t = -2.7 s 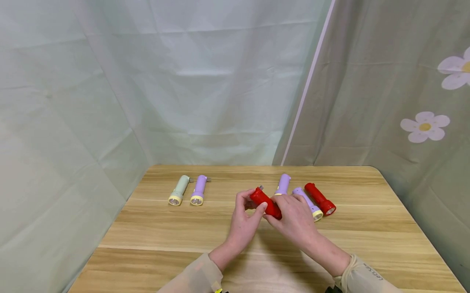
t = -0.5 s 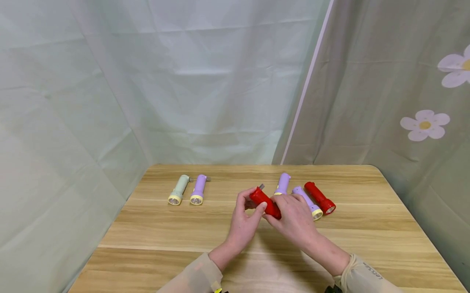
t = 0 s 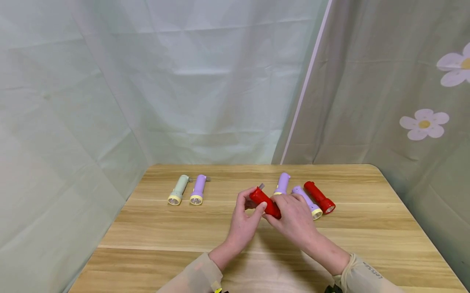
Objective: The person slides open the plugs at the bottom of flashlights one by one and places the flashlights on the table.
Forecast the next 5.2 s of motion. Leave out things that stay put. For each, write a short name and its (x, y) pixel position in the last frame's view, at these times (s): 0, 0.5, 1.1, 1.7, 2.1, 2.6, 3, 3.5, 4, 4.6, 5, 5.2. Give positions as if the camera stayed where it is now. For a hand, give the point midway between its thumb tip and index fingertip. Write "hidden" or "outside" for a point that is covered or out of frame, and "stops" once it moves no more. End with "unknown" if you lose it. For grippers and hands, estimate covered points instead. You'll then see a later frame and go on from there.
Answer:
red flashlight: (267, 204) (267, 204) (267, 204) (266, 205) (267, 205) (267, 205) (267, 204) (267, 203) (266, 201) (263, 201) (256, 202) (250, 202)
left hand: (254, 197) (254, 197) (253, 198) (253, 198) (253, 198) (253, 197) (252, 196) (254, 199) (258, 202) (255, 200) (247, 199) (242, 198)

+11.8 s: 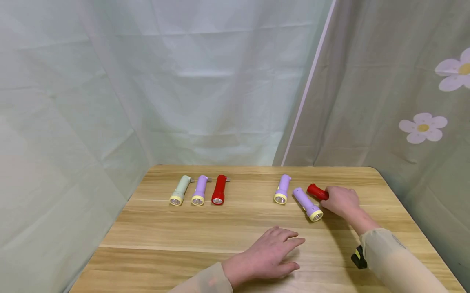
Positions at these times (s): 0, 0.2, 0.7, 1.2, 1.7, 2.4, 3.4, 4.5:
red flashlight: (324, 195) (328, 194) (330, 190) (318, 190) (305, 193) (286, 197) (275, 199) (274, 200)
left hand: (294, 254) (294, 252) (285, 242) (272, 226) (263, 208) (259, 191) (260, 188) (257, 191)
right hand: (319, 203) (322, 202) (322, 195) (310, 192) (294, 195) (276, 202) (265, 204) (265, 204)

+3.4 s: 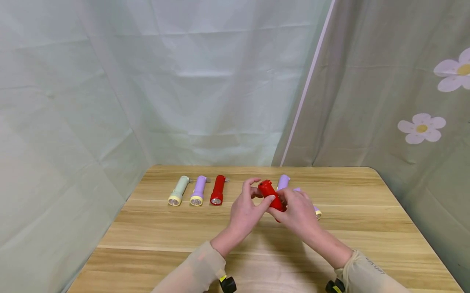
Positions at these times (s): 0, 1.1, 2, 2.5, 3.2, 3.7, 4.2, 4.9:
left hand: (259, 188) (256, 191) (252, 194) (253, 196) stops

